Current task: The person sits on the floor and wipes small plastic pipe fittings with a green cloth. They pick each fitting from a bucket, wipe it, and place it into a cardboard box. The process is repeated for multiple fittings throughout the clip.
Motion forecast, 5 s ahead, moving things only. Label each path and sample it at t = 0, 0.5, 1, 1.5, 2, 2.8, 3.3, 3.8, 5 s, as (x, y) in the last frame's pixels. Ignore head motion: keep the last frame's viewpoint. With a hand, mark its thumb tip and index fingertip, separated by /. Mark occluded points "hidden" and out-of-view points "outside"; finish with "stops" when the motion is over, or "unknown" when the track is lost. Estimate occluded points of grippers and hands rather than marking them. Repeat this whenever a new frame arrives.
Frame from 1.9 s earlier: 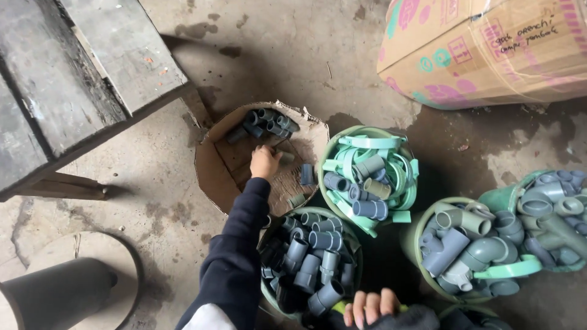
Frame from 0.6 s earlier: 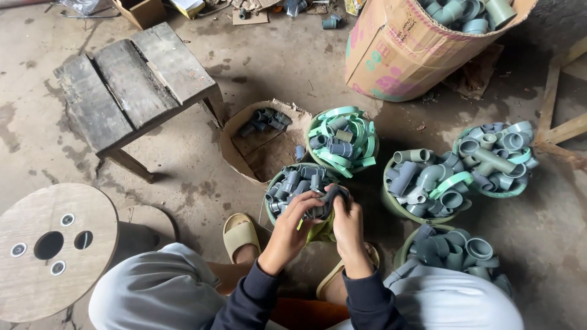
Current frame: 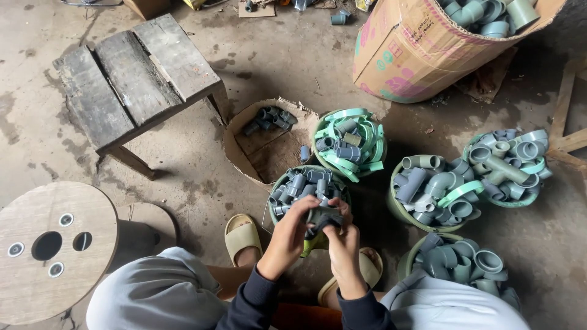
grey and lime-green cloth: (323, 227) (313, 235) (338, 231) (319, 241) (328, 238) (320, 230) (320, 240) (337, 239) (320, 238)
grey-green pipe coupling: (318, 216) (319, 211) (332, 220) (326, 214) (323, 221) (310, 222) (318, 218) (330, 220) (314, 220)
left hand: (307, 222)/(318, 205) (299, 208)/(308, 198) (325, 223)/(336, 211) (318, 220)/(314, 199) (318, 224)/(323, 206) (299, 218)/(302, 199) (307, 219)/(309, 220) (326, 234)/(325, 212) (312, 223)/(314, 215)
right hand: (325, 222)/(326, 207) (341, 226)/(331, 221) (354, 210)/(343, 201) (320, 221)/(331, 218) (343, 207)/(332, 215) (315, 227)/(318, 226) (324, 226)/(327, 219) (348, 222)/(345, 222) (328, 226)/(329, 224)

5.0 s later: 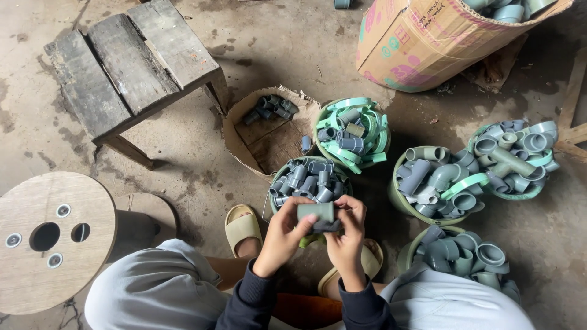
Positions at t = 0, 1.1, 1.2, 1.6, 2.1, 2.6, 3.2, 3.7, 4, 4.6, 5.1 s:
grey and lime-green cloth: (321, 230) (330, 228) (340, 218) (324, 228) (335, 223) (325, 230) (353, 208) (368, 191) (358, 213) (346, 224) (345, 215)
grey-green pipe coupling: (316, 213) (315, 205) (304, 199) (317, 205) (294, 219) (313, 226) (334, 114) (350, 94) stops
blue-grey pipe coupling: (306, 143) (306, 143) (306, 143) (306, 143) (306, 143) (306, 143) (306, 143) (306, 143) (306, 143) (306, 143) (292, 132)
left hand: (314, 216)/(315, 207) (310, 215)/(305, 191) (297, 205)/(296, 180) (314, 214)/(306, 197) (286, 211)/(291, 187) (300, 214)/(321, 206) (322, 110)/(316, 106) (349, 92)/(350, 92) (342, 93)/(345, 93) (307, 148)/(308, 131) (300, 138)/(292, 128)
right hand: (330, 218)/(330, 216) (348, 210)/(340, 197) (355, 211)/(356, 192) (340, 213)/(338, 209) (341, 213)/(339, 199) (318, 218)/(311, 223) (366, 205)/(351, 203) (369, 183)/(360, 192) (347, 208)/(346, 205) (346, 208)/(342, 217) (359, 210)/(346, 205)

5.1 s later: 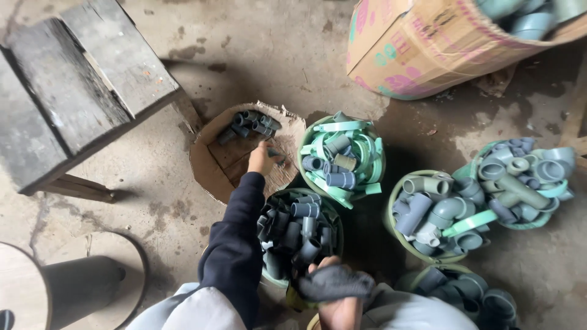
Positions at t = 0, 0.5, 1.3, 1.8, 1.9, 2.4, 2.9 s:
grey and lime-green cloth: (330, 284) outside outside (316, 288) (306, 296) (318, 296) (301, 304)
blue-grey pipe coupling: (272, 152) (284, 263) outside (319, 274) (316, 275) (313, 285) (304, 279)
left hand: (282, 159)/(272, 147) (283, 267)/(268, 237) outside (309, 303)/(312, 286) (302, 302)/(305, 278) (306, 307)/(313, 292) (290, 286)/(291, 273)
right hand: (346, 278)/(331, 269) outside/(351, 309) outside (338, 269)/(336, 253) (330, 279)/(329, 267) (335, 278)/(330, 262) (312, 291)/(319, 282)

